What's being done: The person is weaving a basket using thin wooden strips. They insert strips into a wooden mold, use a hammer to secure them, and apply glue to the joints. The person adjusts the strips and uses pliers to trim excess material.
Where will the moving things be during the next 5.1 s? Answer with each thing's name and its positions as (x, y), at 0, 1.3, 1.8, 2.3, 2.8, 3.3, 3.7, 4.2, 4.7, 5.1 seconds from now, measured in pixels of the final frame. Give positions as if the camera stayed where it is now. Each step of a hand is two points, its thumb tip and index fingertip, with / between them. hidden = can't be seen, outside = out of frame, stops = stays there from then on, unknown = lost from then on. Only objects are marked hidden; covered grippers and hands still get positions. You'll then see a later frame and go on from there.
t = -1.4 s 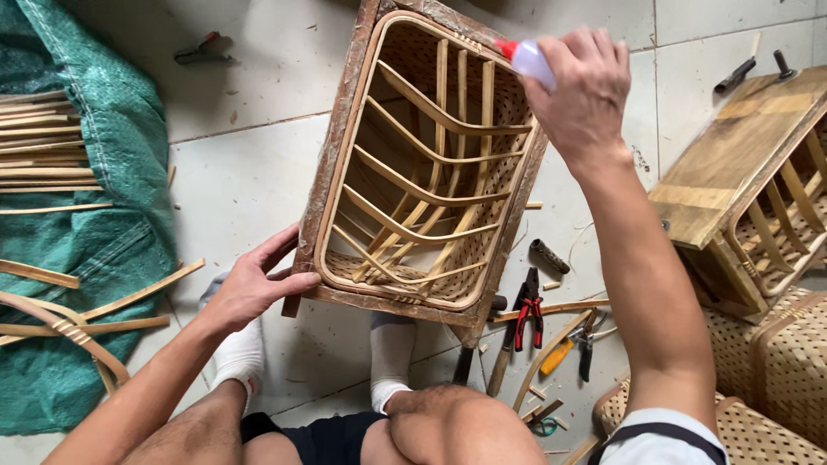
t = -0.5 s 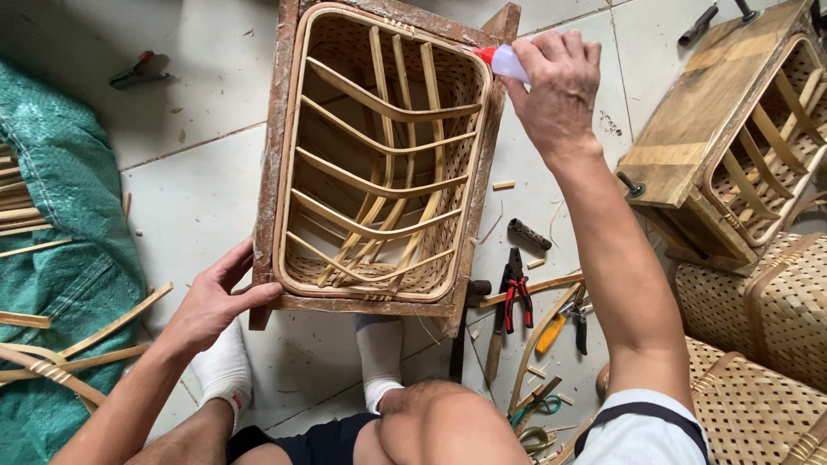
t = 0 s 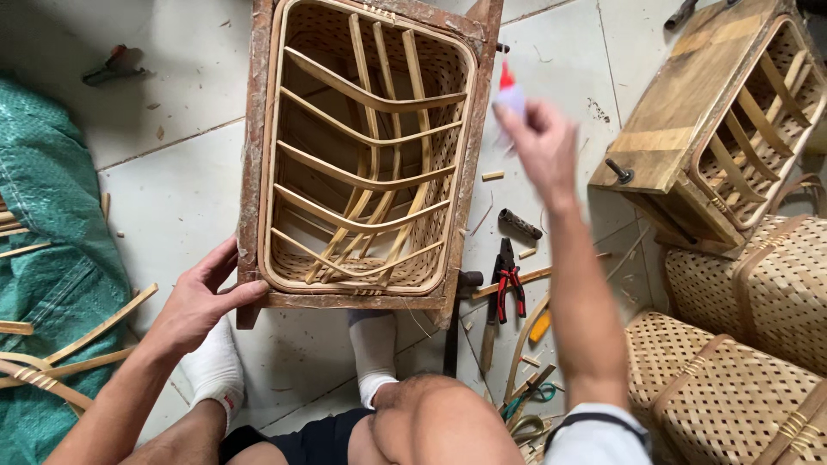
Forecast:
small glue bottle with red nozzle: (510, 99) (478, 225) (473, 248) (468, 313) (456, 336) (461, 321) (461, 324) (431, 325) (402, 322) (378, 316)
left hand: (261, 288)/(245, 234) (260, 293)/(246, 239) (263, 300)/(249, 244) (261, 304)/(249, 246) (258, 302)/(246, 249) (271, 319)/(238, 254) (273, 319)/(239, 254) (259, 310)/(233, 251) (248, 314)/(233, 252) (244, 314)/(230, 252)
right hand: (503, 110)/(508, 107) (489, 213)/(469, 215) (481, 241)/(464, 246) (474, 305)/(462, 307) (462, 330)/(451, 329) (457, 330)/(467, 303) (457, 332)/(464, 306) (430, 336)/(435, 311) (403, 333)/(404, 309) (385, 326)/(383, 304)

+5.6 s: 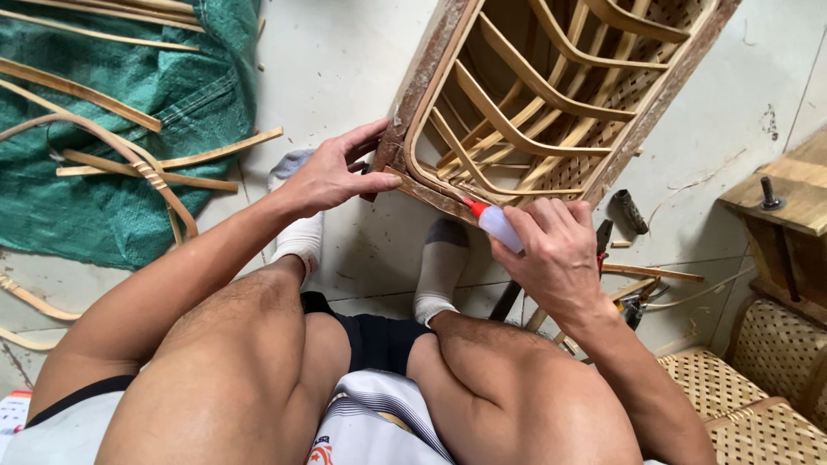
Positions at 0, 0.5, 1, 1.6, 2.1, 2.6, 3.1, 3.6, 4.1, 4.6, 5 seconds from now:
small glue bottle with red nozzle: (498, 225) (475, 215) (473, 109) (458, 83) (499, 2) outside outside outside outside outside outside
left hand: (393, 182)/(390, 120) (392, 183)/(386, 122) (388, 166)/(389, 115) (387, 165)/(389, 115) (386, 161)/(390, 113) (386, 158)/(392, 114) (385, 153)/(391, 111) (384, 175)/(377, 112) (392, 188)/(384, 112) stops
right hand: (497, 238)/(506, 212) (475, 228)/(485, 202) (479, 111)/(466, 82) (473, 73)/(461, 60) outside outside outside outside (669, 5)/outside outside outside

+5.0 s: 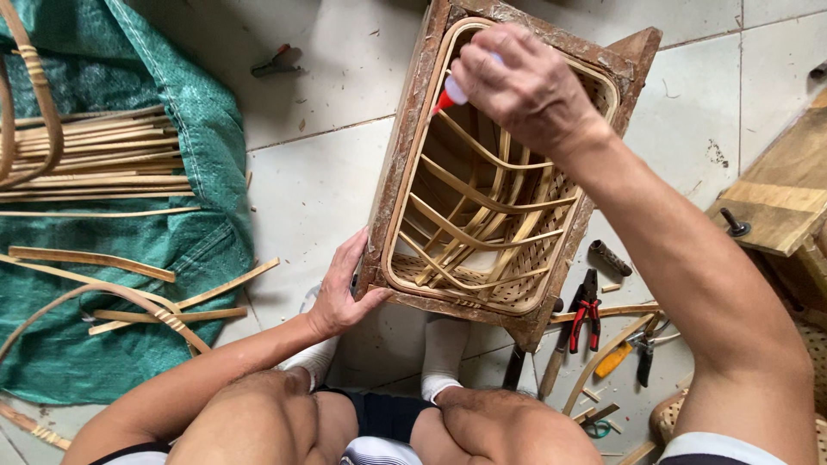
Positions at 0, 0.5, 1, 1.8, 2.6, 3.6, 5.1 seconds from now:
small glue bottle with red nozzle: (461, 87) (743, 60) (649, 176) (592, 242) (569, 293) (566, 345) (558, 317)
right hand: (471, 71)/(472, 62) (781, 60)/(754, 35) (659, 170)/(632, 170) (607, 235)/(579, 236) (584, 290)/(560, 289) (559, 356)/(579, 331) (558, 330)/(576, 303)

